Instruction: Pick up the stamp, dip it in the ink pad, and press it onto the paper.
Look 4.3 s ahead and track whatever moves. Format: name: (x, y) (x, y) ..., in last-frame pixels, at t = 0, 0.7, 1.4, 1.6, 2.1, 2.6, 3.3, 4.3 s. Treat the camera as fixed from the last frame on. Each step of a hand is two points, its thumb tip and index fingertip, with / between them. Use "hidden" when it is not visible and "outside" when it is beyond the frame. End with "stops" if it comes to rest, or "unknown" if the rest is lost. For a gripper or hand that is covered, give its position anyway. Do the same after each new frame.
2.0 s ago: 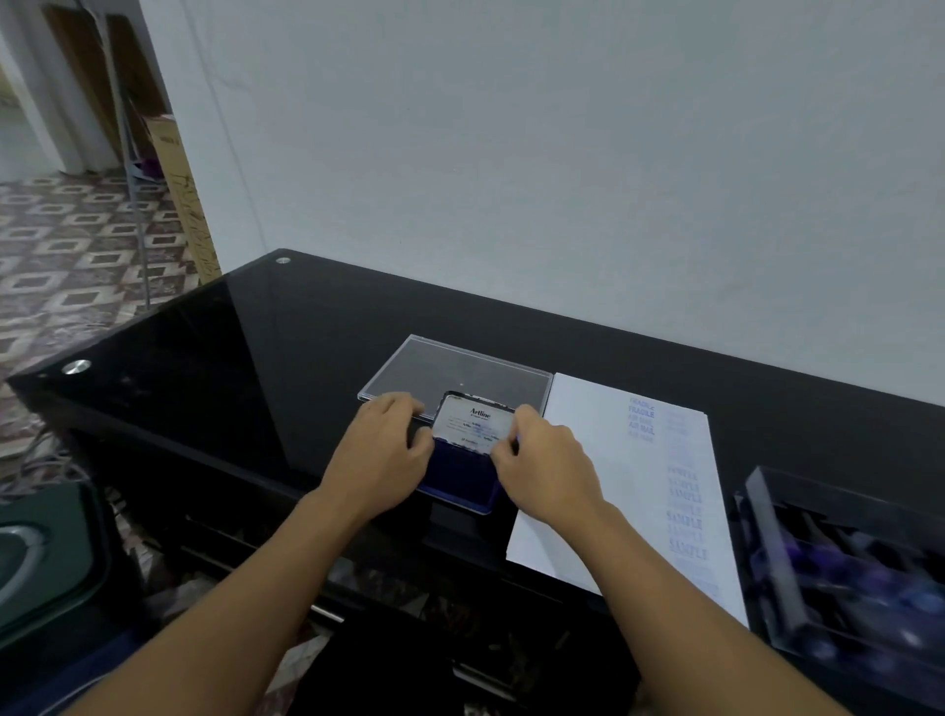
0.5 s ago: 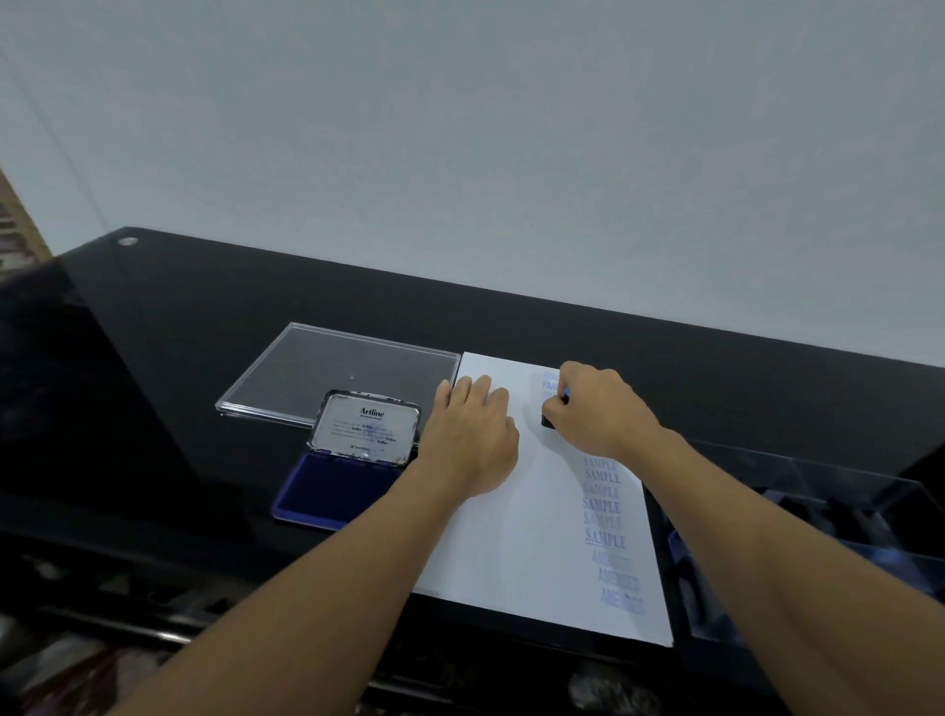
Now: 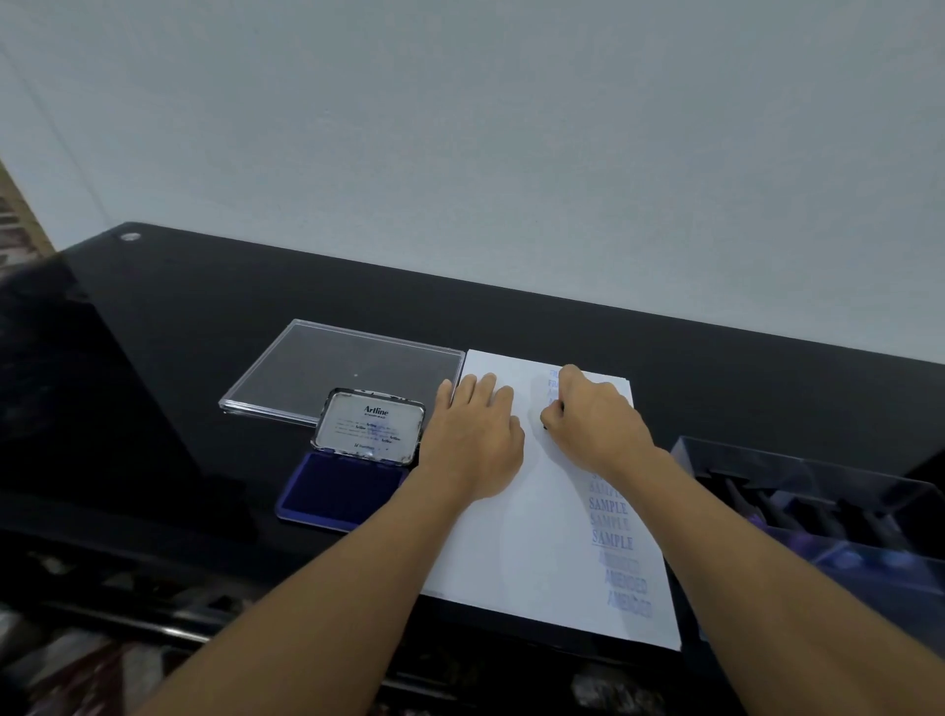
black rubber stamp with blue handle: (554, 418) (553, 418) (575, 393) (581, 384) (583, 388) (536, 378) (334, 436) hidden
left hand: (511, 416)/(501, 400) (510, 415)/(502, 398) (505, 412)/(505, 391) (497, 412)/(498, 398) (497, 407)/(491, 389) (470, 384)/(474, 361) (233, 423)/(236, 405) (224, 455)/(226, 422)
right hand: (555, 399)/(564, 397) (556, 399)/(561, 399) (577, 377)/(589, 386) (582, 369)/(595, 378) (584, 374)/(595, 381) (537, 362)/(547, 368) (320, 436)/(338, 439) (275, 457)/(277, 453)

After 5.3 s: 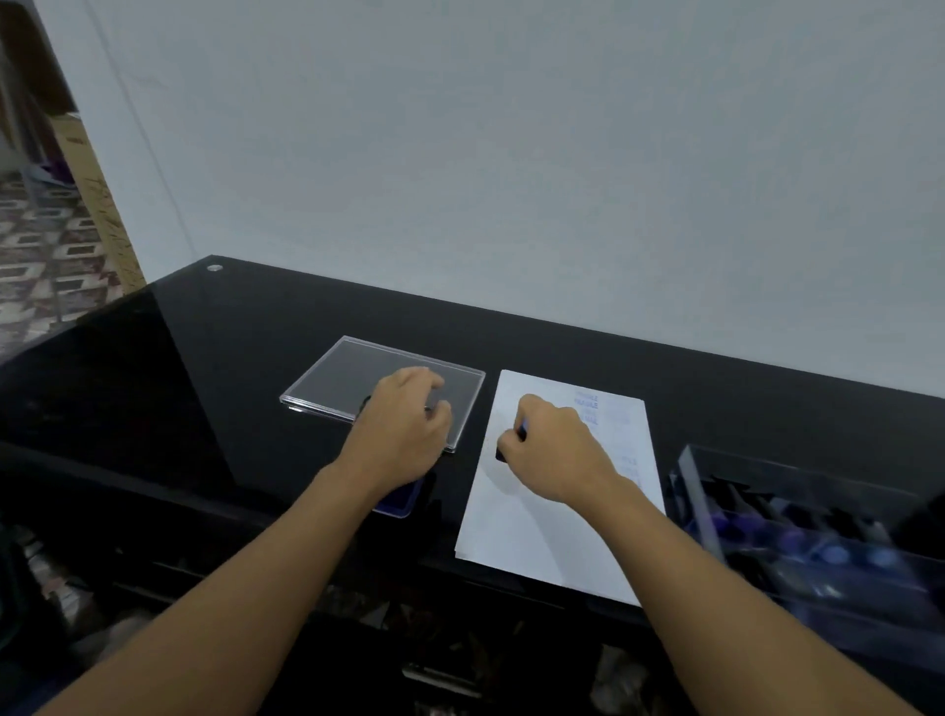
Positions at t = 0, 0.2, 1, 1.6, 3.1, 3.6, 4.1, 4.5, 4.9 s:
black rubber stamp with blue handle: (511, 446) (569, 451) (594, 430) (582, 438) (579, 437) (579, 438) (629, 377) (637, 385) (755, 432)
left hand: (439, 399)/(439, 379) (499, 409)/(500, 394) (523, 437)/(521, 427) (523, 436)/(522, 422) stops
right hand: (511, 428)/(523, 439) (574, 436)/(583, 447) (594, 419)/(605, 425) (585, 426)/(594, 430) (588, 425)/(592, 429) (584, 424)/(588, 426) (636, 360)/(647, 368) (642, 368)/(651, 376) (741, 416)/(753, 428)

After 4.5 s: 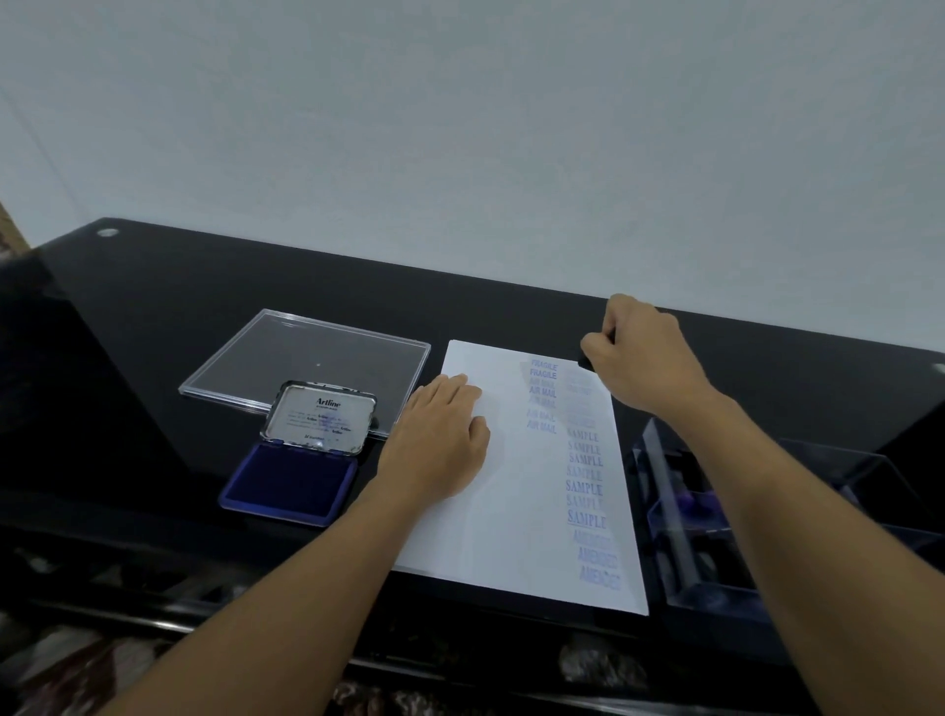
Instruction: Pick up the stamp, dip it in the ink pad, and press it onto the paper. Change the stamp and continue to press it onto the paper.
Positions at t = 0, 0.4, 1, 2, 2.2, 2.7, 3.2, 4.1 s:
black rubber stamp with blue handle: (592, 356) (717, 404) (917, 556) (849, 620) stops
black rubber stamp with blue handle: hidden (753, 587) (753, 587) (753, 587) hidden hidden hidden (333, 430)
left hand: (472, 415)/(475, 387) (471, 417)/(473, 395) (680, 465)/(668, 431) (722, 532)/(713, 473) (717, 532)/(713, 481) (719, 527)/(709, 474) (598, 479)/(598, 427) (195, 443)/(192, 414)
right hand: (599, 334)/(609, 343) (709, 385)/(723, 399) (880, 546)/(908, 557) (824, 512)/(826, 529) (772, 559)/(738, 573) (760, 562)/(750, 569) (757, 478)/(769, 489) (312, 441)/(327, 432)

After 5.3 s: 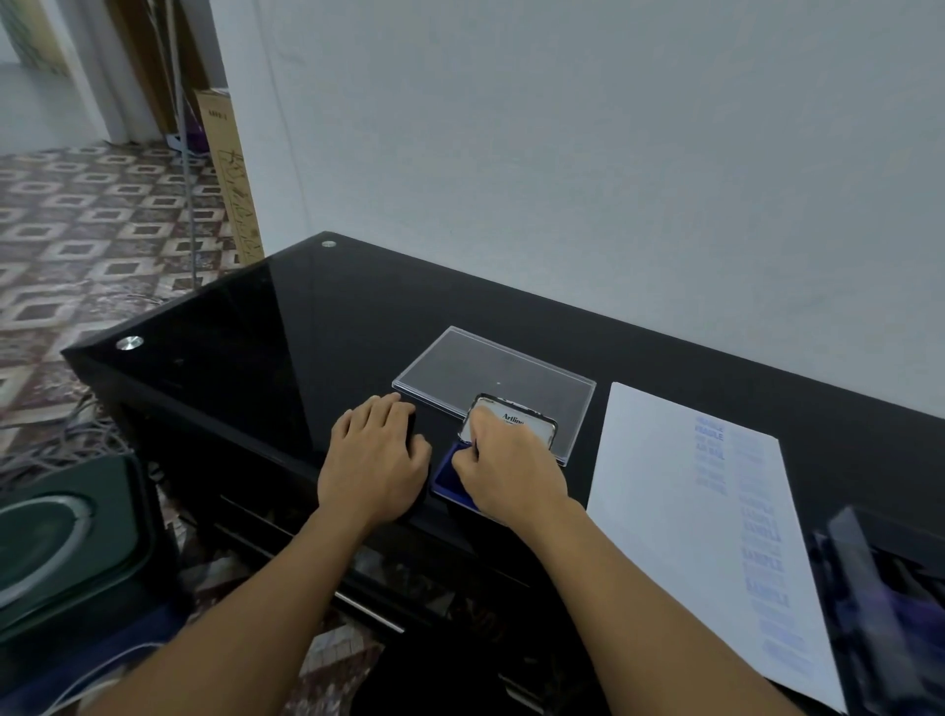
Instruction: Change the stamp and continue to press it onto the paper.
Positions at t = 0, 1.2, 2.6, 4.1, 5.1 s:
black rubber stamp with blue handle: hidden hidden (736, 504) (712, 484) (714, 482)
left hand: (417, 432)/(410, 407) (416, 437)/(409, 408) (650, 463)/(646, 438) (649, 476)/(647, 446) (652, 475)/(650, 444)
right hand: (467, 442)/(474, 447) (467, 444)/(469, 441) (731, 495)/(747, 512) (716, 470)/(727, 479) (719, 472)/(731, 479)

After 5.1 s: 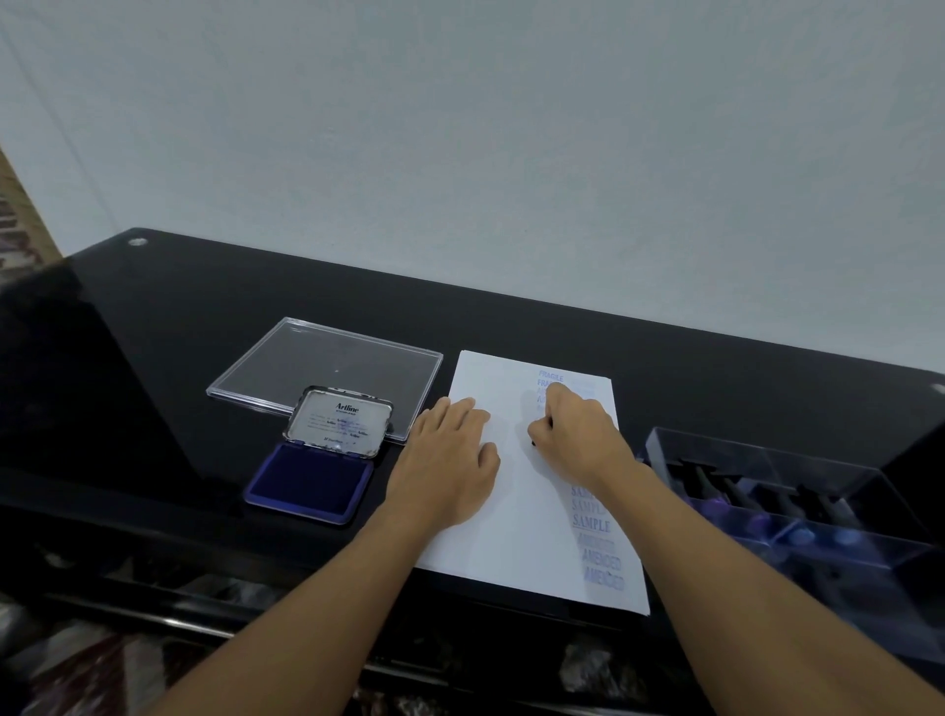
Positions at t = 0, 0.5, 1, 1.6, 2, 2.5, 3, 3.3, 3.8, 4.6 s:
black rubber stamp with blue handle: (543, 431) (543, 434) (566, 388) (589, 396) (566, 385) (378, 421) (318, 445) hidden hidden hidden
left hand: (486, 436)/(487, 405) (485, 439)/(487, 411) (485, 438)/(486, 408) (482, 439)/(483, 407) (428, 389)/(425, 384) (215, 432)/(217, 411) (227, 447)/(220, 410) stops
right hand: (550, 420)/(557, 424) (551, 422)/(560, 428) (568, 377)/(581, 385) (586, 383)/(597, 392) (562, 373)/(572, 382) (367, 418)/(381, 423) (307, 440)/(317, 444) (303, 448)/(314, 449) (303, 437)/(308, 444) (303, 440)/(307, 446)

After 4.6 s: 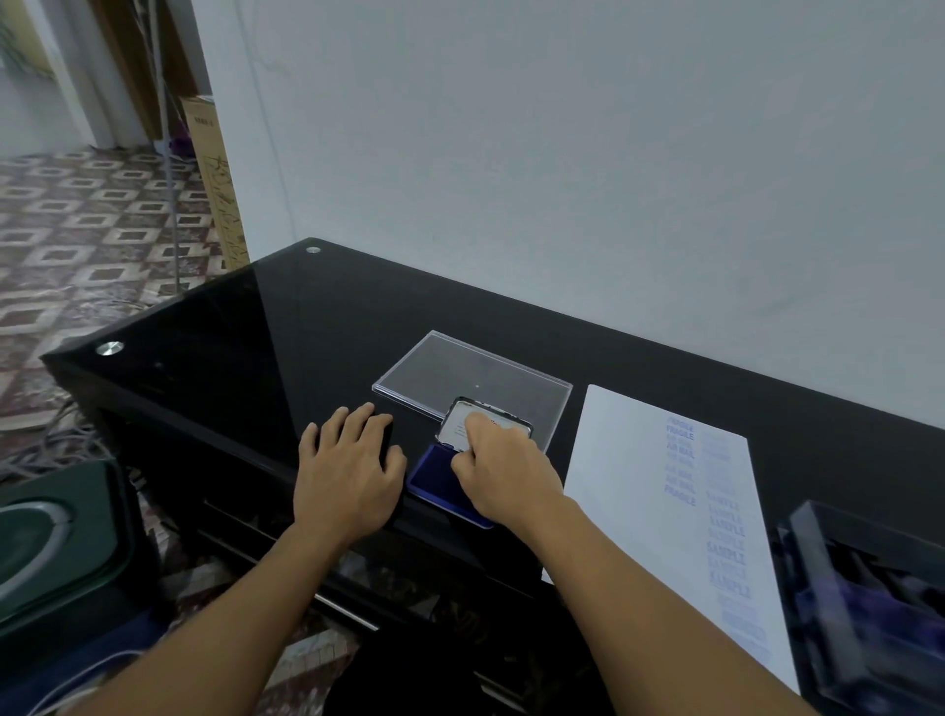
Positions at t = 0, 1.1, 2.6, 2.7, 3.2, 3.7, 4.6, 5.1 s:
black rubber stamp with blue handle: hidden (529, 467) (691, 488) (689, 488) (678, 493) (677, 493) (679, 491) (719, 469)
left hand: (395, 442)/(385, 411) (391, 433)/(392, 414) (612, 494)/(610, 460) stops
right hand: (461, 446)/(467, 452) (513, 455)/(526, 469) (688, 481)/(704, 488) (685, 481)/(701, 488) (685, 480)/(698, 489) (688, 481)/(697, 487) (690, 481)/(702, 485) (723, 455)/(732, 470)

